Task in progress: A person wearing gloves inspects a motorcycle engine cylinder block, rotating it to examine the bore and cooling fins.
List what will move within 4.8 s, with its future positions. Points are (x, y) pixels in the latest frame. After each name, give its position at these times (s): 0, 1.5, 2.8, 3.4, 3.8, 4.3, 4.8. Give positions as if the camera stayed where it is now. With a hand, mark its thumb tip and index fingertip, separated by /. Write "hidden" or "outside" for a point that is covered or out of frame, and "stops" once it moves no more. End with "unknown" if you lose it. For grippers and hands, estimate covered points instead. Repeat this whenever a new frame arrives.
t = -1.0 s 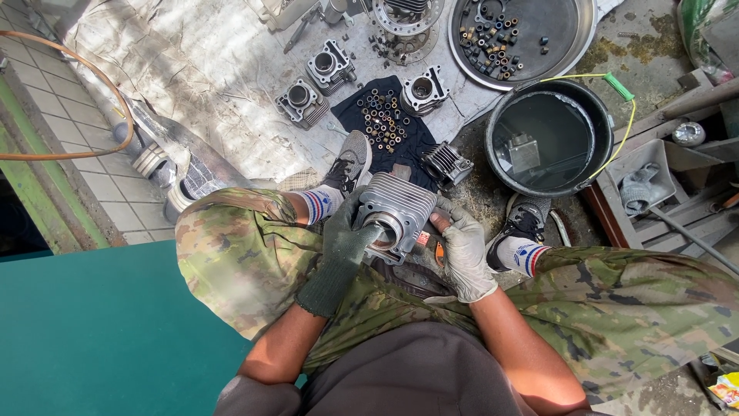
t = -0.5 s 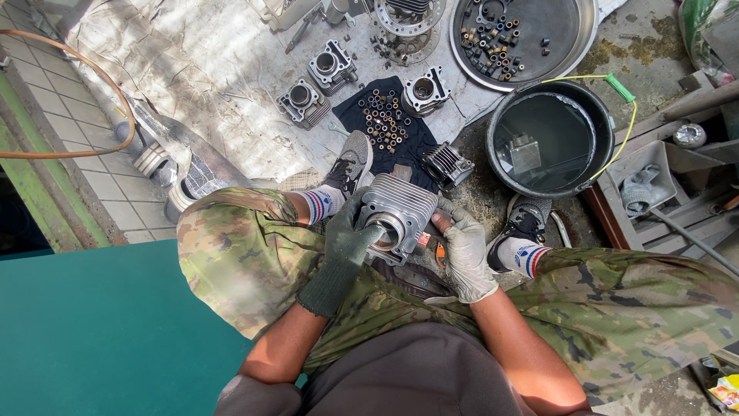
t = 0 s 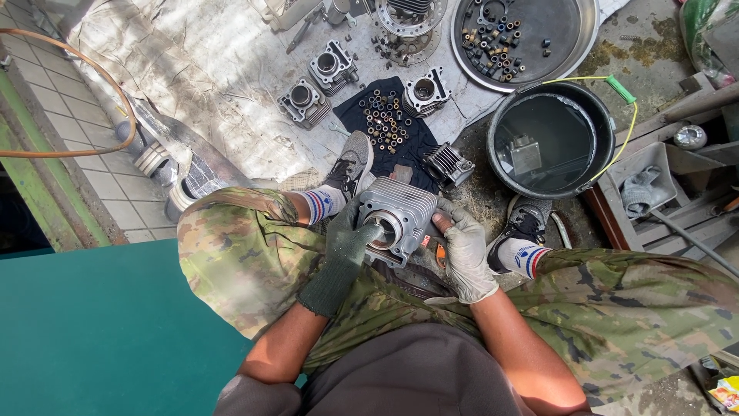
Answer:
silver finned cylinder block: (396, 220) (317, 139) (320, 142) (320, 133) stops
cylinder block with dark fins: (449, 166) (449, 166) (438, 167) (436, 164) (438, 159) (388, 139) (314, 162)
left hand: (379, 228)/(367, 195) (314, 149)/(314, 150) (314, 159)/(316, 162) (310, 142)/(302, 144) (370, 113)/(363, 110) (397, 119)/(364, 124) (299, 141)/(274, 108)
right hand: (430, 214)/(433, 199) (459, 206)/(461, 208) (443, 187)/(459, 165) (444, 183)/(459, 162) (436, 175)/(454, 170) (390, 163)/(411, 151) (371, 207)/(373, 151)

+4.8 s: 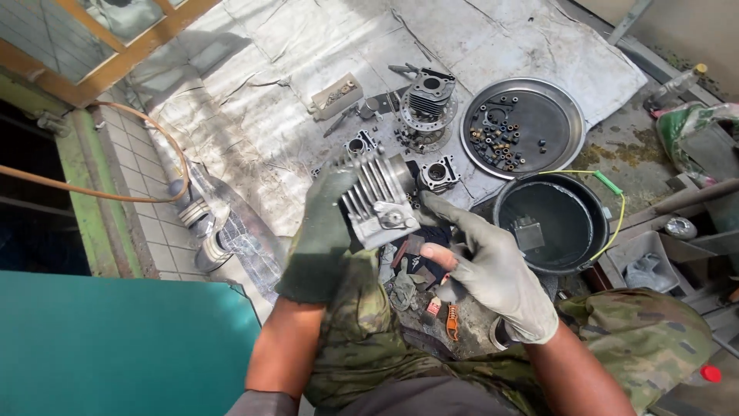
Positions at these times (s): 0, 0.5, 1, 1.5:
cylinder block with dark fins: (379, 201) (347, 230) (348, 231) (364, 233)
left hand: (374, 183)/(355, 152) (322, 196)/(317, 171) (309, 197)/(313, 173) (326, 208)/(323, 175)
right hand: (424, 249)/(432, 202) (452, 232)/(458, 212) (374, 286)/(362, 267) (387, 263)/(394, 251)

